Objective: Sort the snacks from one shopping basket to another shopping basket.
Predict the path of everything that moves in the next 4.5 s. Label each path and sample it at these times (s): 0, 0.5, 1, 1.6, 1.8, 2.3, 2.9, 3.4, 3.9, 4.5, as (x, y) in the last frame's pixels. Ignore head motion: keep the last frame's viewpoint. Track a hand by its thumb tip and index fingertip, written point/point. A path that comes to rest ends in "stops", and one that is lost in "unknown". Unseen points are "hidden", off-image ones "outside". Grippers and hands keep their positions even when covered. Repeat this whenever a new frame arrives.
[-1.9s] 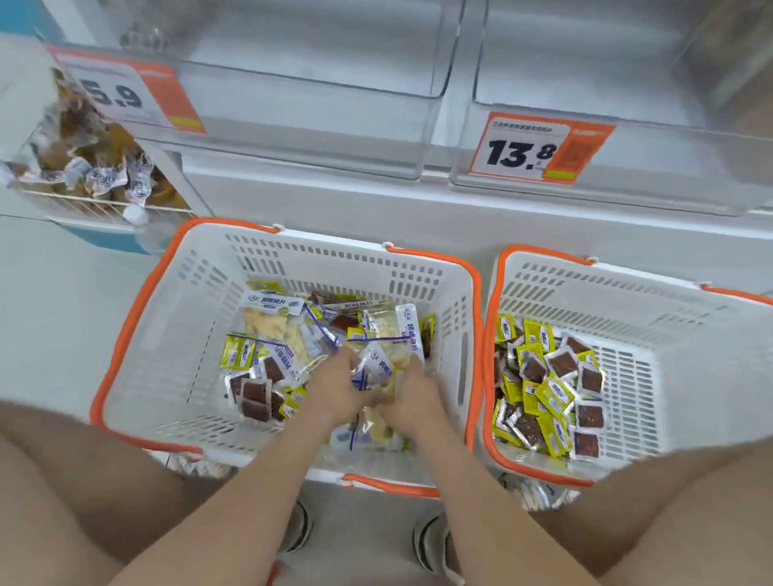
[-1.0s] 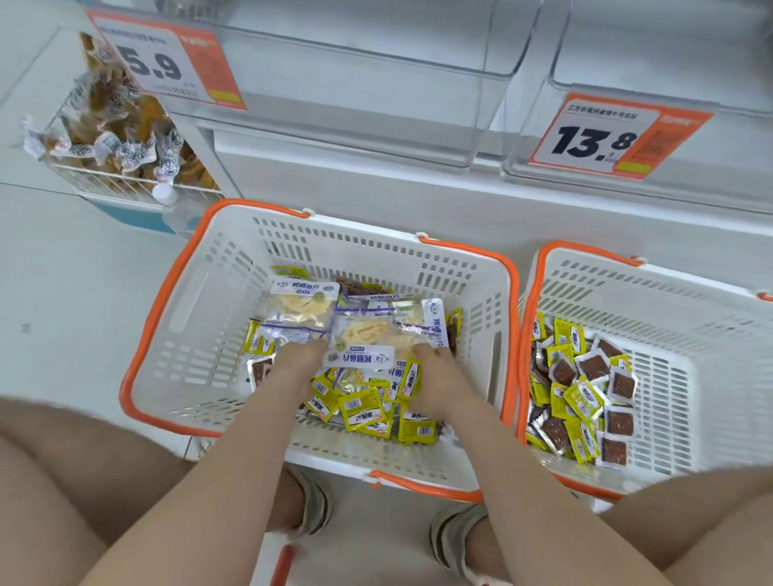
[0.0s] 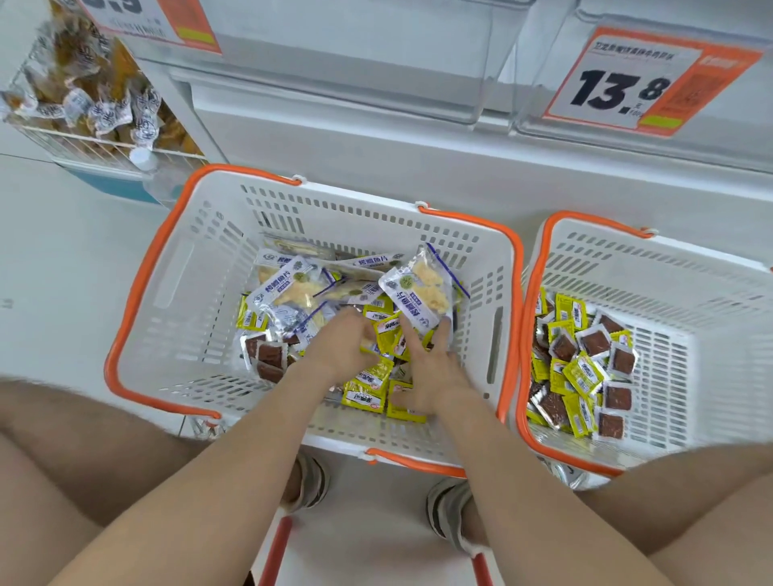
white shopping basket with orange handles: (324, 317) (324, 317) (324, 317) (324, 317) (324, 317) (324, 317) (324, 317) (323, 336) (317, 308) (315, 302)
white and purple fish snack pouch: (423, 290) (418, 342) (418, 342) (418, 342) (418, 342) (418, 342) (418, 342) (418, 342) (418, 342) (415, 285)
handful of yellow and brown snack packets: (377, 381) (379, 394) (367, 405) (353, 427) (351, 429) (339, 407) (516, 329) hidden hidden hidden
left hand: (376, 359)/(370, 339) (351, 412)/(365, 371) (347, 393)/(352, 374) (344, 427)/(341, 405) (331, 421)/(343, 412) (326, 390)/(332, 350) (477, 334)/(464, 318) (435, 344)/(452, 310) (371, 361)/(374, 337) (345, 320)/(382, 285)
right hand: (396, 396)/(406, 313) (386, 432)/(397, 374) (375, 443)/(381, 388) (372, 452)/(365, 405) (371, 471)/(359, 408) (368, 456)/(360, 397) (559, 318)/(571, 310) (513, 364)/(525, 360) (513, 341)/(507, 307) (404, 320)/(454, 288)

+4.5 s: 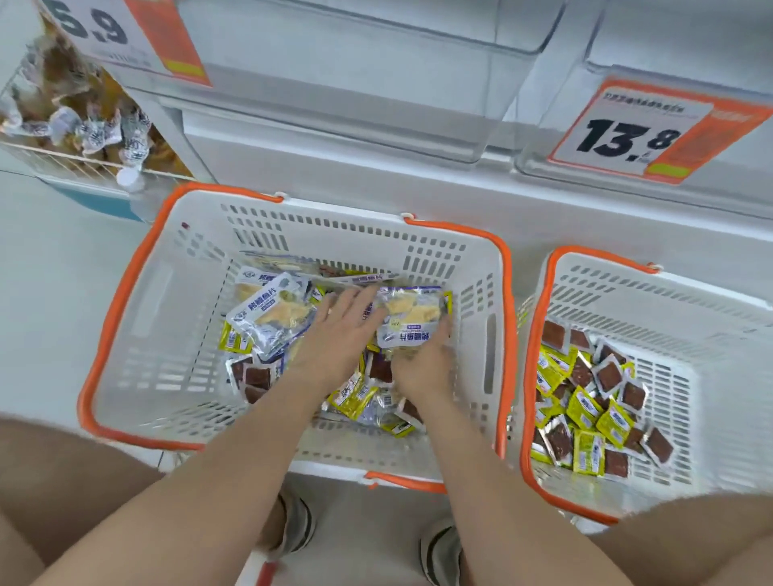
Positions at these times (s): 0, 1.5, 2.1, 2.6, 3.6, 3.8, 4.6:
handful of yellow and brown snack packets: hidden (365, 310) (378, 311) (384, 296) (724, 483) (724, 483) hidden
left hand: (337, 349)/(376, 313) (348, 363)/(361, 312) (357, 338)/(367, 299) (355, 301)/(362, 282) (567, 402)/(575, 356) (414, 345)/(422, 337) (347, 390)/(363, 362)
right hand: (399, 350)/(450, 316) (354, 354)/(376, 305) (383, 350)/(389, 299) (395, 311)/(398, 294) (657, 337)/(616, 335) (523, 340)/(504, 325) (402, 384)/(405, 344)

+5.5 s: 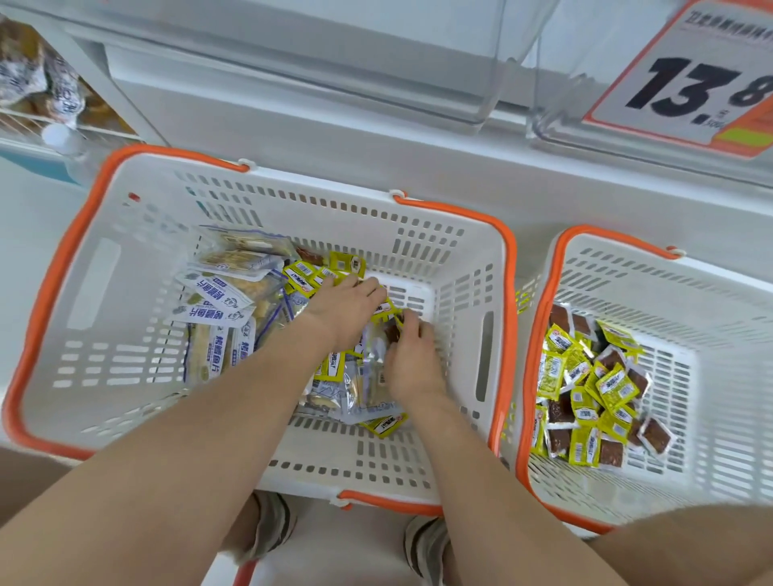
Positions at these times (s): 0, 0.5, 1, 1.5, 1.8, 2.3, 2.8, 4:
handful of yellow and brown snack packets: (384, 321) (371, 316) (378, 293) (610, 361) (701, 451) hidden hidden hidden
left hand: (350, 325)/(377, 293) (345, 314)/(357, 291) (342, 278)/(335, 288) (616, 392)/(616, 340) (546, 385)/(565, 345) (337, 319)/(326, 264) (333, 386)/(342, 329) (335, 319)/(351, 279)
right hand: (399, 354)/(405, 314) (414, 356)/(401, 319) (413, 303)/(428, 283) (669, 359)/(629, 361) (634, 339)/(606, 339) (399, 347)/(401, 326) (356, 392)/(397, 313) (405, 399)/(400, 400)

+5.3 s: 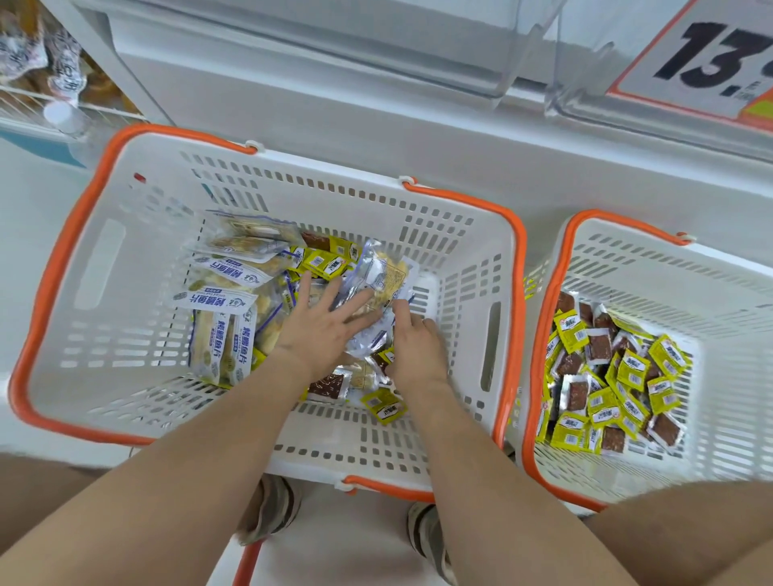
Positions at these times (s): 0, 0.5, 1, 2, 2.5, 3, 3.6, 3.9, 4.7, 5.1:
handful of yellow and brown snack packets: (385, 384) (381, 389) (390, 384) (641, 375) hidden hidden hidden hidden hidden hidden
clear fish snack pouch: (379, 280) (362, 287) (356, 304) (356, 304) (356, 304) hidden hidden hidden hidden hidden
handful of brown snack packets: hidden hidden hidden hidden hidden hidden (340, 284) (341, 298) (349, 273) (460, 269)
left hand: (358, 356)/(380, 303) (333, 356)/(332, 326) (397, 422)/(385, 402) (635, 402)/(638, 356) (329, 347)/(282, 316) (306, 287)/(321, 227) (322, 310)/(318, 292) (343, 337)/(331, 327) (333, 264)/(320, 278) (454, 230)/(424, 239)
right hand: (397, 368)/(397, 312) (395, 368)/(385, 315) (405, 360)/(405, 340) (713, 339)/(691, 364) (393, 345)/(385, 338) (359, 330)/(341, 287) (355, 305)/(369, 265) (386, 296)/(386, 277) (381, 271)/(378, 251) (447, 265)/(466, 230)

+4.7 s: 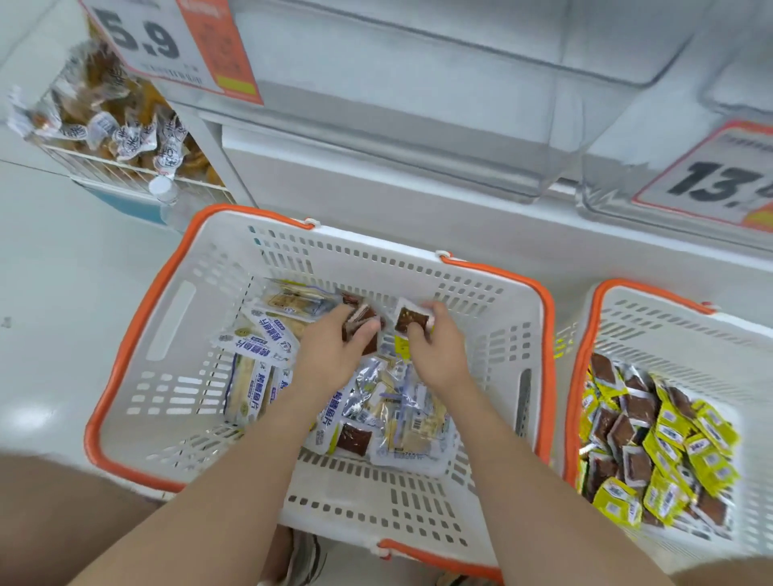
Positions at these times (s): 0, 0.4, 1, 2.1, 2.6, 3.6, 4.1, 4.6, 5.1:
handful of brown snack packets: (389, 326) (500, 331) hidden hidden hidden hidden hidden hidden hidden
handful of yellow and brown snack packets: hidden hidden hidden hidden (321, 373) (317, 359) (342, 374) (473, 335) (655, 416)
left hand: (376, 317)/(362, 329) (495, 297)/(466, 302) (452, 386)/(446, 396) (279, 414)/(299, 398) (289, 397)/(296, 395) (278, 387)/(297, 356) (312, 392)/(299, 391) (403, 333)/(388, 356) (639, 432)/(637, 404)
right hand: (418, 325)/(415, 306) (490, 328)/(506, 297) (599, 390)/(595, 359) (346, 426)/(322, 395) (361, 402)/(335, 394) (342, 394)/(314, 362) (346, 370)/(345, 364) (476, 342)/(475, 342) (698, 410)/(680, 420)

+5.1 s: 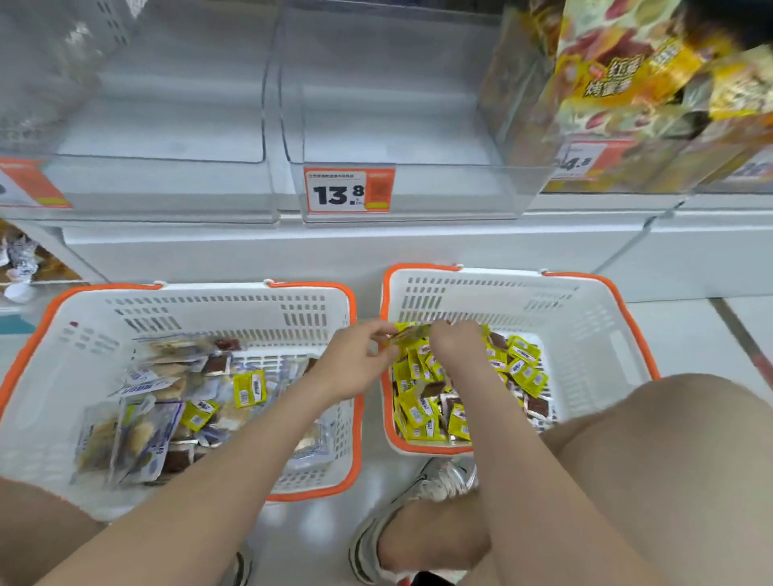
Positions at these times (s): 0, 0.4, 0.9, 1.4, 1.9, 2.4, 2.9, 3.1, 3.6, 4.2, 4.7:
few brown snack packets: hidden hidden hidden (221, 341) (217, 344) (239, 350) (265, 361) (250, 365) (338, 346) hidden hidden
left hand: (397, 347)/(399, 332) (248, 397)/(249, 402) (216, 438)/(204, 400) (216, 383)/(226, 355) (214, 419)/(225, 388) (196, 428)/(209, 398) (187, 417)/(204, 401) (207, 374)/(205, 370) (332, 331)/(340, 320) (326, 365)/(348, 361) (182, 407)/(111, 388)
right hand: (437, 325)/(444, 338) (298, 361)/(289, 363) (268, 415)/(239, 385) (272, 373)/(265, 359) (240, 368)/(223, 360) (257, 367)/(238, 357) (268, 374)/(264, 344) (269, 357)/(260, 361) (340, 295)/(344, 331) (394, 321)/(390, 306) (270, 415)/(265, 408)

